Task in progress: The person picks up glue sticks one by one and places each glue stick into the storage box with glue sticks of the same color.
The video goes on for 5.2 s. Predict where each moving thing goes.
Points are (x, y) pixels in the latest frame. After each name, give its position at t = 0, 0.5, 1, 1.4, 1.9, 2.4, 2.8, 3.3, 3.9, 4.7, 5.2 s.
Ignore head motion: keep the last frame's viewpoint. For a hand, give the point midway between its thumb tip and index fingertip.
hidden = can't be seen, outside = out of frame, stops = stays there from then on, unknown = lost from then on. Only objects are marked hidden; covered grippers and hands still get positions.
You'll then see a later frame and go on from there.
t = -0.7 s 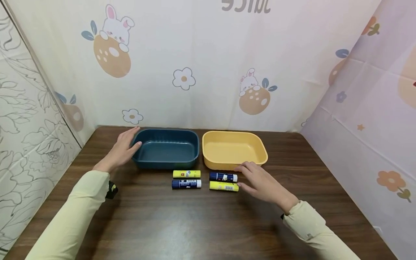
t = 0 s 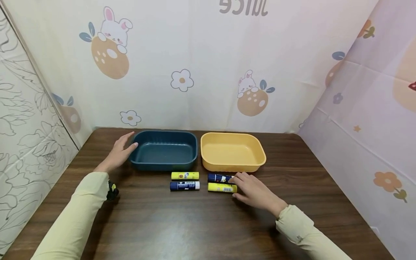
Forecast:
yellow glue stick: (222, 188) (222, 188) (222, 188) (223, 188) (224, 188) (225, 187) (227, 182) (228, 173) (230, 165) (236, 153) (237, 149)
right hand: (237, 190) (237, 192) (237, 191) (237, 191) (238, 190) (240, 188) (242, 183) (243, 175) (245, 167) (252, 156) (251, 152)

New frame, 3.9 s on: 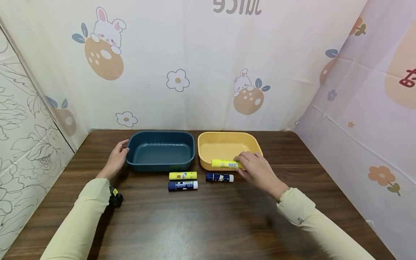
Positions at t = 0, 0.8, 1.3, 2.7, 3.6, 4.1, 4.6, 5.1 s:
yellow glue stick: (227, 164) (233, 152) (234, 148) (229, 145) (227, 147) (227, 149) (227, 149) (228, 145)
right hand: (242, 166) (249, 154) (248, 150) (242, 147) (240, 149) (241, 150) (242, 151) (245, 148)

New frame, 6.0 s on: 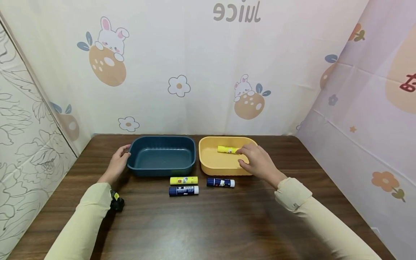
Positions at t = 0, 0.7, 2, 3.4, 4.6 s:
dark blue glue stick: (221, 183) (221, 183) (221, 182) (222, 180) (212, 175)
right hand: (245, 157) (237, 172) (232, 185) (234, 182) (224, 175)

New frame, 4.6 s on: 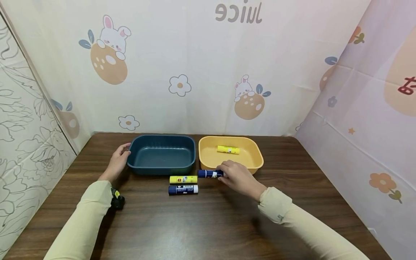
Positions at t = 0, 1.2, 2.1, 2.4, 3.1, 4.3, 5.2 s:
dark blue glue stick: (212, 174) (197, 164) (188, 157) (182, 154) (176, 147) (172, 148) (173, 153)
right hand: (224, 175) (209, 166) (199, 158) (194, 156) (188, 149) (183, 150) (185, 155)

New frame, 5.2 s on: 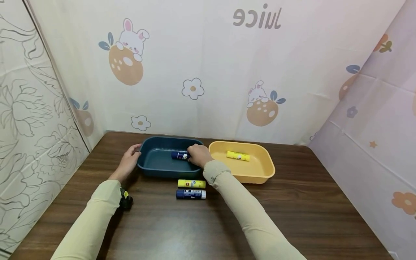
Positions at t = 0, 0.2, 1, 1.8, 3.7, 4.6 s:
right hand: (194, 159) (195, 159) (201, 147) (209, 178) (203, 196) (203, 189)

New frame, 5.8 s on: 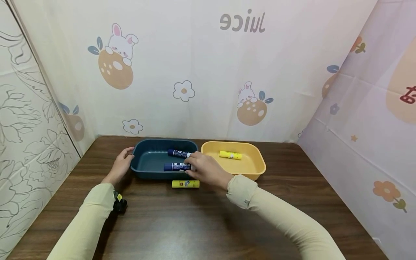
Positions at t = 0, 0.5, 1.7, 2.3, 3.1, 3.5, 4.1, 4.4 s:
dark blue glue stick: (179, 167) (173, 159) (175, 155) stops
right hand: (190, 169) (184, 160) (185, 157) (186, 160) (187, 160) (189, 154) (200, 163) (205, 173)

